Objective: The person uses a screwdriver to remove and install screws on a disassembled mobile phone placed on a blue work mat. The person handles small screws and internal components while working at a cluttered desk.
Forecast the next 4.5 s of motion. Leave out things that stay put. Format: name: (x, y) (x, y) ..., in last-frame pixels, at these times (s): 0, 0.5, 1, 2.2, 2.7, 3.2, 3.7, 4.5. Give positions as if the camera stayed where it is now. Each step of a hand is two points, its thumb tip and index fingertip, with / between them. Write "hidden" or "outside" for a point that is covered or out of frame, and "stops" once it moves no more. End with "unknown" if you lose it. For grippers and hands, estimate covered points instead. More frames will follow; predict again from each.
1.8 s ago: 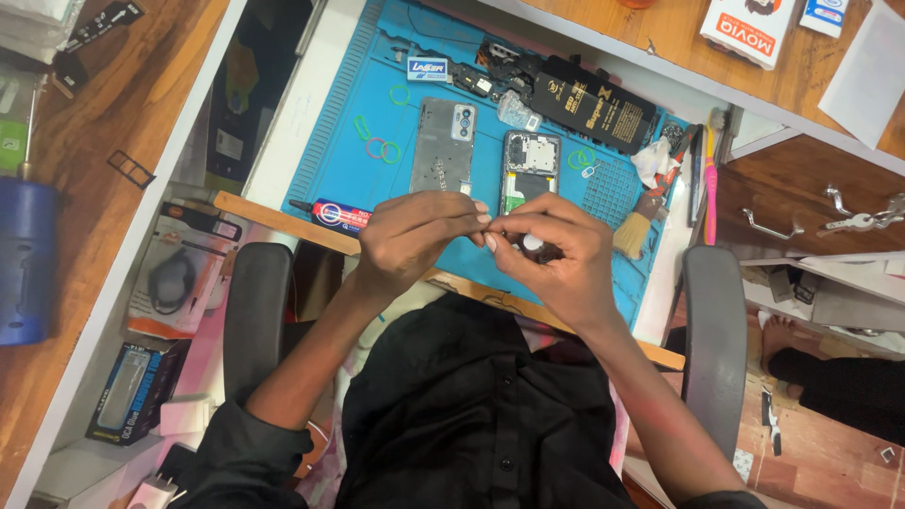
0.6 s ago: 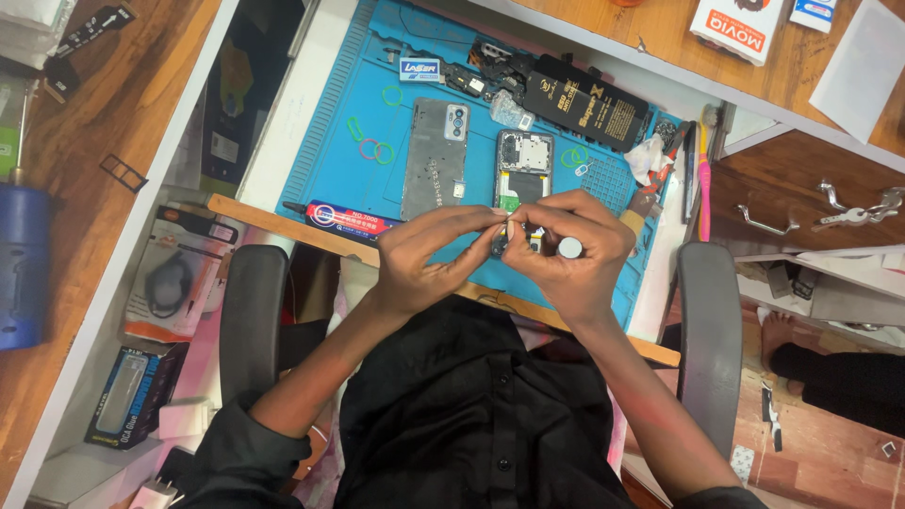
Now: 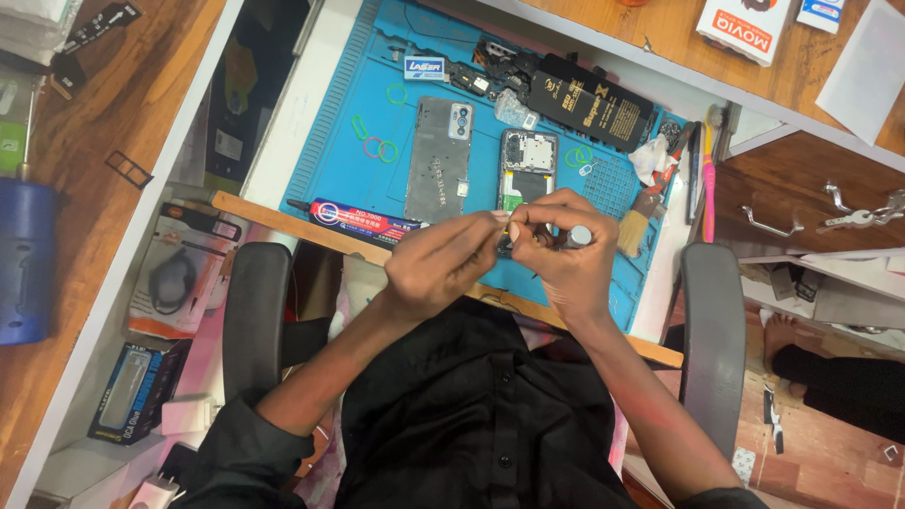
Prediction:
silver precision screwdriver: (574, 238) (564, 239) (552, 240) (546, 247) (547, 252) (571, 246) stops
left hand: (497, 234)/(491, 216) (481, 220)/(490, 201) (480, 214)/(483, 208) (483, 220)/(485, 220) (493, 221)/(494, 219) (496, 229)/(503, 208) (495, 239)/(489, 221) (499, 238)/(489, 222)
right hand: (510, 227)/(512, 213) (510, 221)/(509, 218) (494, 230)/(493, 218) (496, 234)/(498, 216) (495, 232)/(499, 216) (508, 227)/(516, 213) (507, 235)/(508, 221) (504, 231)/(509, 216)

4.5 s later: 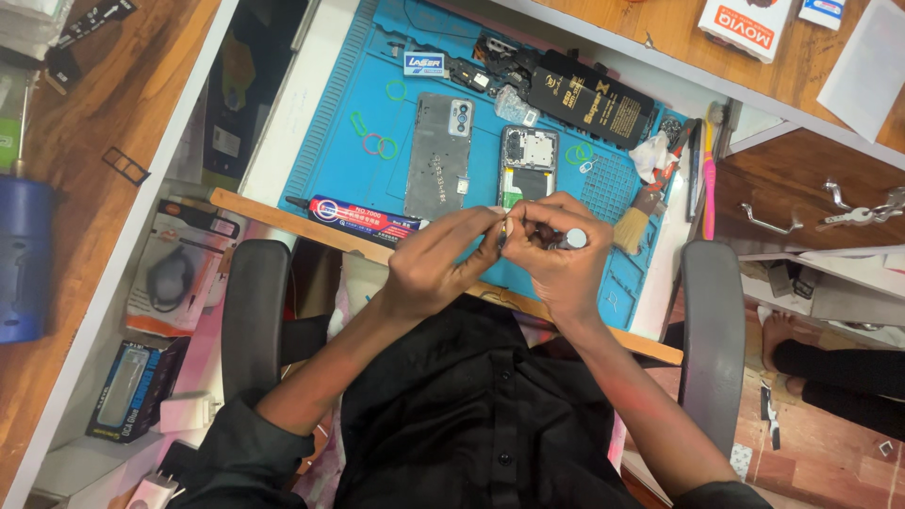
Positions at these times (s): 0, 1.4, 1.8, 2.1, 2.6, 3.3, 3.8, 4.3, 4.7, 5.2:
silver precision screwdriver: (568, 239) (582, 182) (556, 185) (549, 192) (557, 186) (550, 194) (545, 191) stops
left hand: (502, 233)/(491, 216) (491, 219)/(503, 209) (480, 210)/(489, 201) (482, 209)/(488, 201) (493, 216)/(487, 202) (497, 225)/(488, 209) (490, 232)/(490, 206) (478, 206)/(478, 190) (479, 207)/(478, 193) (483, 212)/(488, 195)
right hand: (506, 226)/(512, 211) (568, 186)/(627, 123) (502, 220)/(507, 202) (503, 221)/(508, 201) (508, 213)/(514, 197) (507, 220)/(508, 199) (502, 224)/(502, 204) (503, 215)/(500, 207) stops

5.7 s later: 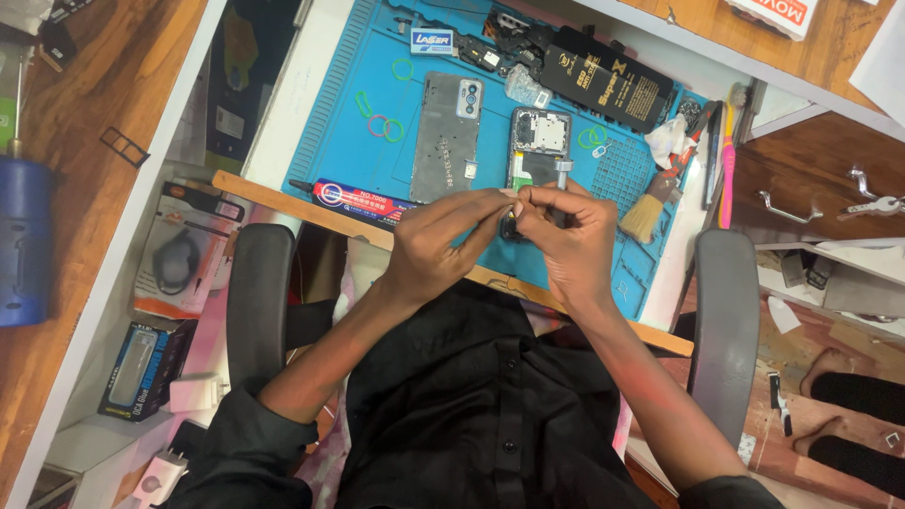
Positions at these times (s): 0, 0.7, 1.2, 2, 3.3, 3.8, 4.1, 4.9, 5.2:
silver precision screwdriver: (561, 181) (552, 183) (541, 183) (553, 210) (551, 211) (561, 175) (564, 176) (554, 180) (565, 177)
left hand: (504, 214)/(505, 195) (501, 212)/(500, 192) (501, 207)/(507, 191) (490, 196)/(492, 182) (488, 195)/(488, 175) (501, 206)/(504, 189) (505, 206)/(504, 188) (497, 202)/(502, 185) (503, 207)/(509, 189)

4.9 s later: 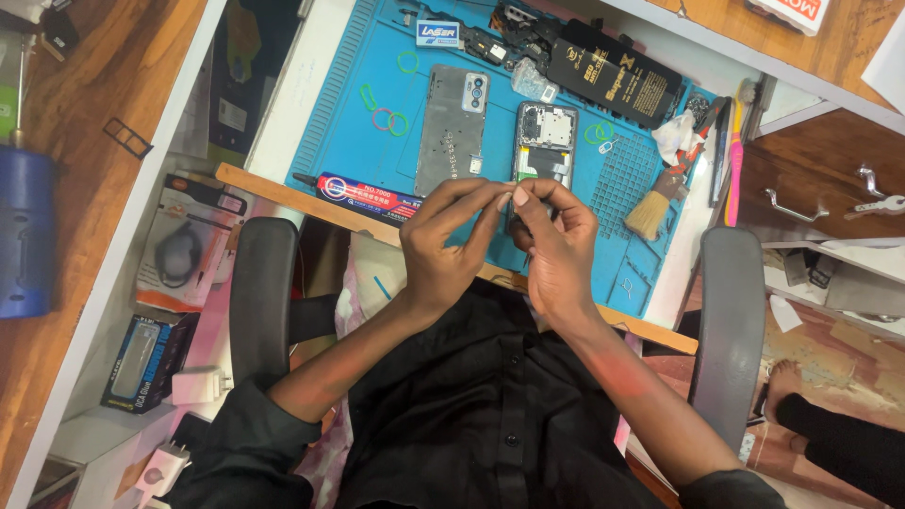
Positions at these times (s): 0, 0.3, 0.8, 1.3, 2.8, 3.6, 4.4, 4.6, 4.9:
silver precision screwdriver: (557, 177) (568, 174) (576, 178) (580, 173) (575, 175) (553, 180) (548, 169) stops
left hand: (500, 198)/(504, 181) (506, 203)/(511, 186) (510, 208)/(512, 192) (509, 201)/(513, 186) (479, 177)/(493, 168) (495, 192)/(498, 179) (497, 200)/(503, 186) (499, 198)/(506, 188) (502, 206)/(503, 189)
right hand: (520, 195)/(515, 196) (519, 200)/(520, 199) (515, 201)/(524, 200) (513, 197)/(526, 192) (525, 186)/(523, 163) (508, 196)/(515, 183) (510, 206)/(509, 192) stops

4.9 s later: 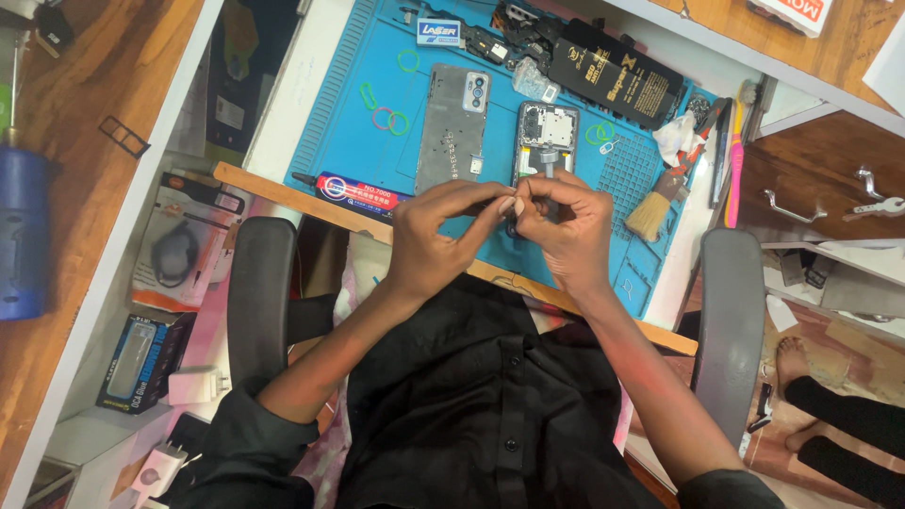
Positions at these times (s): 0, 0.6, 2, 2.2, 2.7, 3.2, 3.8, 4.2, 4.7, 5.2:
silver precision screwdriver: (550, 168) (543, 170) (604, 199) (601, 201) (601, 201) (602, 204) (598, 203) (587, 221) (644, 182) (608, 107)
left hand: (502, 205)/(503, 188) (497, 201)/(495, 184) (508, 217)/(529, 215) (505, 218)/(526, 214) (504, 223)/(530, 216) (501, 220)/(526, 223) (496, 219)/(520, 223) (493, 216)/(512, 214) (492, 211)/(498, 198) (535, 221)/(531, 206)
right hand: (510, 210)/(513, 193) (522, 197)/(512, 189) (583, 200)/(699, 145) (579, 202)/(691, 152) (584, 209)/(687, 158) (584, 204)/(694, 152) (581, 209)/(673, 158) (569, 223)/(661, 194) (621, 194)/(726, 151) (592, 110)/(649, 61)

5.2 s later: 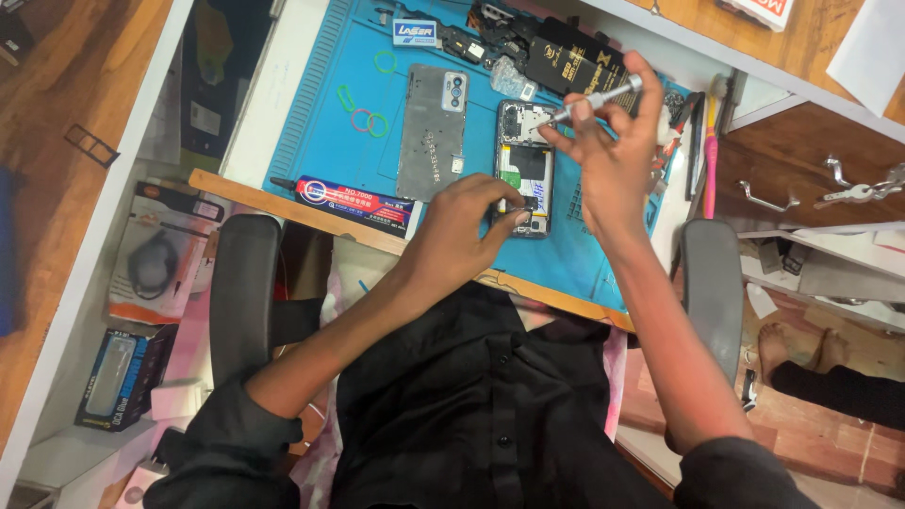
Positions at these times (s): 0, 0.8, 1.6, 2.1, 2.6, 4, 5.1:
silver precision screwdriver: (591, 102) (560, 99) (524, 118) (523, 107) (525, 91) (564, 91) (553, 93)
left hand: (521, 217)/(517, 202) (509, 207)/(506, 176) stops
right hand: (576, 104)/(631, 55) (536, 109)/(593, 56) (522, 132)/(520, 88) (540, 124)/(515, 72) (515, 125)/(523, 71) (550, 100)/(600, 45) (542, 103)/(583, 49)

